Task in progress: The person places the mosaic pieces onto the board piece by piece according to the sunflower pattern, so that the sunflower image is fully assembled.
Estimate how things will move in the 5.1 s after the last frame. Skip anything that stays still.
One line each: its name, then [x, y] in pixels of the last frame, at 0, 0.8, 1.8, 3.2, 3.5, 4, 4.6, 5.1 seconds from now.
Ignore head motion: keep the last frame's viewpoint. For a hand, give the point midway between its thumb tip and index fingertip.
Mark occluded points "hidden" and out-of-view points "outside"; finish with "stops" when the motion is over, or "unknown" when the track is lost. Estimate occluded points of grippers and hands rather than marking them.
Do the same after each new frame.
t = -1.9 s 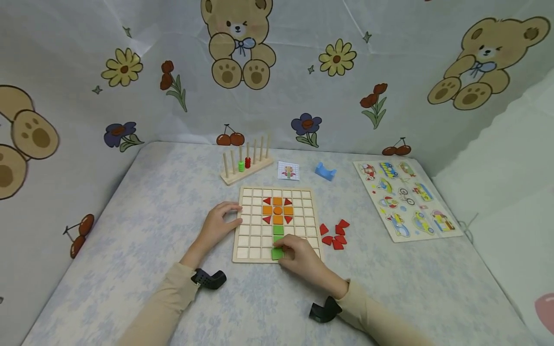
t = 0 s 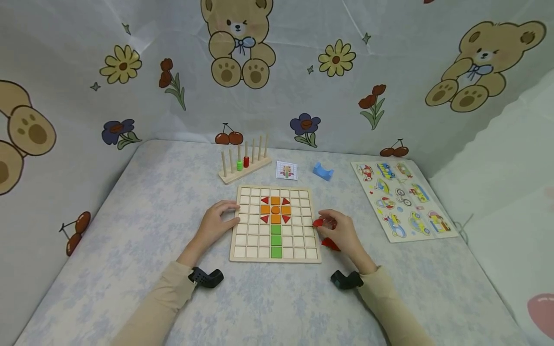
red quarter-circle mosaic piece: [318, 223] [288, 230] stops
red quarter-circle mosaic piece: [342, 224] [342, 224] [338, 219] [298, 230] stops
red quarter-circle mosaic piece: [337, 231] [337, 231] [337, 231] [337, 229] [334, 227] [330, 227] [333, 231] [319, 231]
right hand: [319, 222] [309, 221] [340, 216] [340, 228] [339, 226] [336, 227] [333, 230] [318, 230]

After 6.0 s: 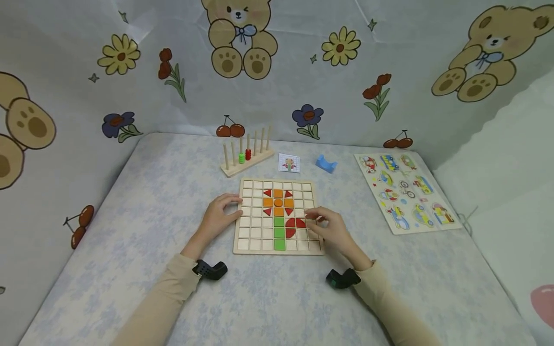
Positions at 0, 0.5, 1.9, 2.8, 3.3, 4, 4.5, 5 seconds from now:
red quarter-circle mosaic piece: hidden [327, 234] [257, 223] stops
red quarter-circle mosaic piece: [337, 235] [337, 235] hidden [336, 232] [344, 231] [336, 228] [283, 221] [268, 222]
right hand: [309, 221] [329, 231] [300, 222] [335, 226] [349, 221] [337, 224] [281, 219] [268, 219]

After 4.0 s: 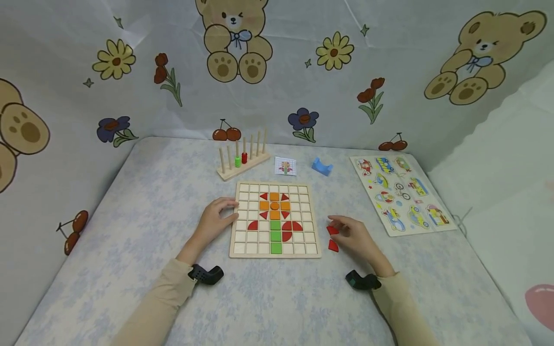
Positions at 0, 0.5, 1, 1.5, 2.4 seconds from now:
red quarter-circle mosaic piece: [332, 230] [279, 224] [264, 225] stops
right hand: [333, 226] [277, 221] [264, 222] [332, 241] [331, 238]

